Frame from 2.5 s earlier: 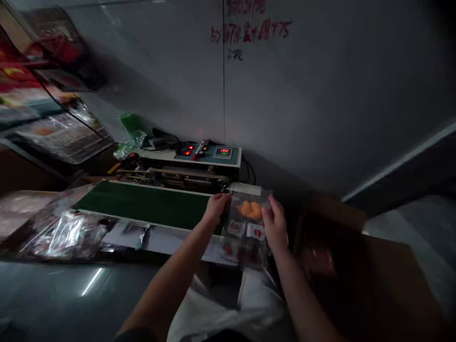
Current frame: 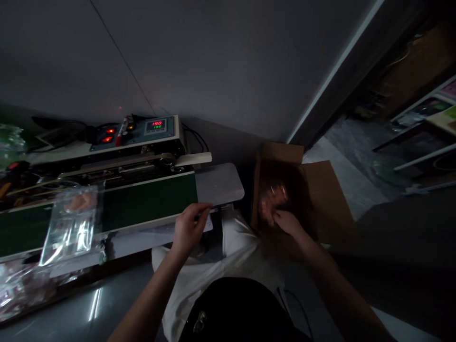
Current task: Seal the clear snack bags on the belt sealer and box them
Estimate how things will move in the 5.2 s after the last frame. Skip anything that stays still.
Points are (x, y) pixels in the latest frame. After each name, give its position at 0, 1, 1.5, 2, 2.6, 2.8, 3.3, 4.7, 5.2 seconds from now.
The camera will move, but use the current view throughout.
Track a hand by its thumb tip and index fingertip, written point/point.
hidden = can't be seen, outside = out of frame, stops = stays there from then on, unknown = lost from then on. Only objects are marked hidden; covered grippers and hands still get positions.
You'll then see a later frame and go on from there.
clear snack bag: (273, 202) (179, 198) (172, 210) (161, 227) (176, 201) (177, 199) (176, 198) (113, 212) (113, 212)
left hand: (209, 210)/(213, 208) (175, 171)/(175, 177) unknown
right hand: (272, 206)/(273, 212) (212, 169)/(215, 159) (200, 180)/(208, 167) (208, 192)/(210, 187) (208, 180)/(212, 162) (210, 177)/(215, 161) (210, 173)/(211, 164) (208, 175)/(212, 173) unknown

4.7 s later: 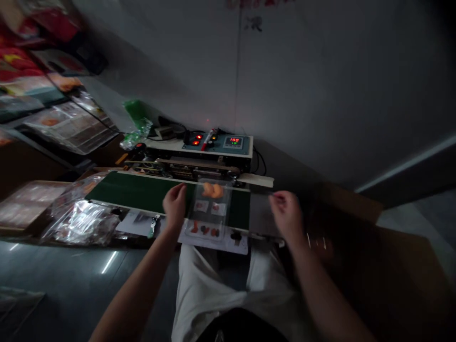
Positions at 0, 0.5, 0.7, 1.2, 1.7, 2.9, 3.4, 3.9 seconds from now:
clear snack bag: hidden (342, 254) (345, 261) (351, 275) (320, 239) (249, 245) (260, 224) (257, 217)
left hand: (185, 187)/(184, 187) (212, 215)/(209, 212) (229, 222)/(225, 219) (288, 255)/(289, 248) (317, 227)/(308, 209) (238, 232)/(241, 217) (243, 190)/(239, 195) (248, 180)/(242, 185)

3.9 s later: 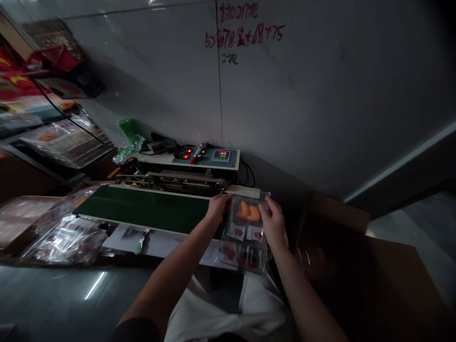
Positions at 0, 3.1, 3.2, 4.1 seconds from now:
clear snack bag: hidden (316, 251) (316, 251) (320, 263)
open cardboard box: (342, 261) (332, 267) (332, 265) (347, 268)
left hand: (235, 194)/(231, 198) (296, 297)/(295, 272) (295, 299)/(295, 272) (312, 238)/(301, 233)
right hand: (261, 205)/(263, 197) (352, 255)/(344, 247) (348, 253)/(345, 250) (418, 224)/(366, 214)

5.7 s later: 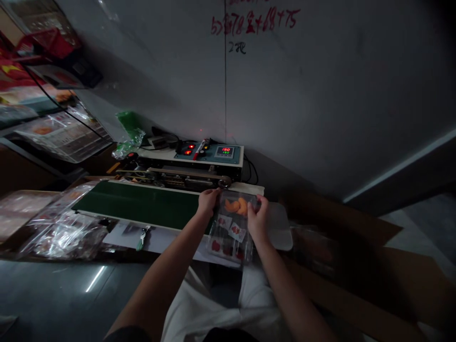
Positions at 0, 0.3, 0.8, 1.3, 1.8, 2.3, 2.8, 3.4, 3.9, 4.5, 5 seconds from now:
clear snack bag: (232, 226) (219, 224) (219, 199) (219, 199) (219, 199) (219, 199) (219, 199) hidden hidden hidden hidden
clear snack bag: hidden hidden (317, 242) (325, 242) (307, 231) (252, 232) (250, 231) (241, 227) (223, 224) (199, 198) (199, 198)
clear snack bag: hidden hidden hidden hidden hidden hidden hidden hidden hidden (309, 238) (327, 234)
left hand: (223, 188)/(219, 194) (209, 186)/(208, 191) unknown
right hand: (251, 203)/(257, 196) (236, 200)/(242, 196) unknown

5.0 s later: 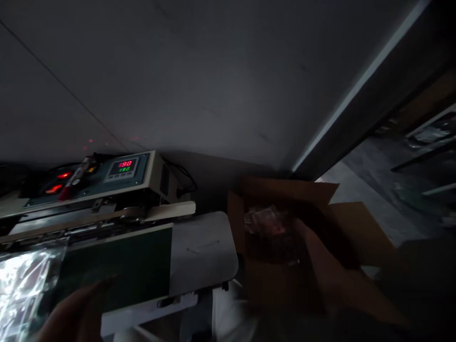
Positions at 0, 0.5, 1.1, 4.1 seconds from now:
clear snack bag: (273, 248) hidden (131, 341) outside

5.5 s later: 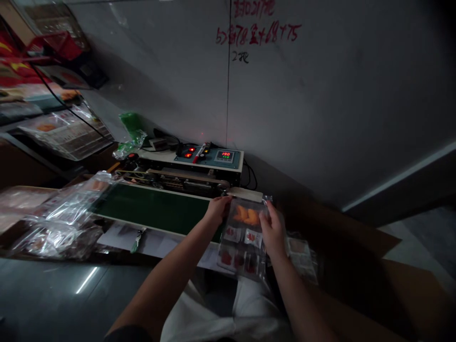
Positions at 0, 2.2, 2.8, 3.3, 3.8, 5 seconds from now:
clear snack bag: (243, 237) (67, 199) (67, 199) (67, 199) (67, 199) hidden
clear snack bag: (301, 256) hidden (250, 246) (239, 238) (235, 235) (157, 208)
left hand: (235, 195)/(230, 200) (282, 226)/(276, 218) (239, 207)/(234, 210) (234, 197)/(230, 199) (229, 195)/(225, 199) unknown

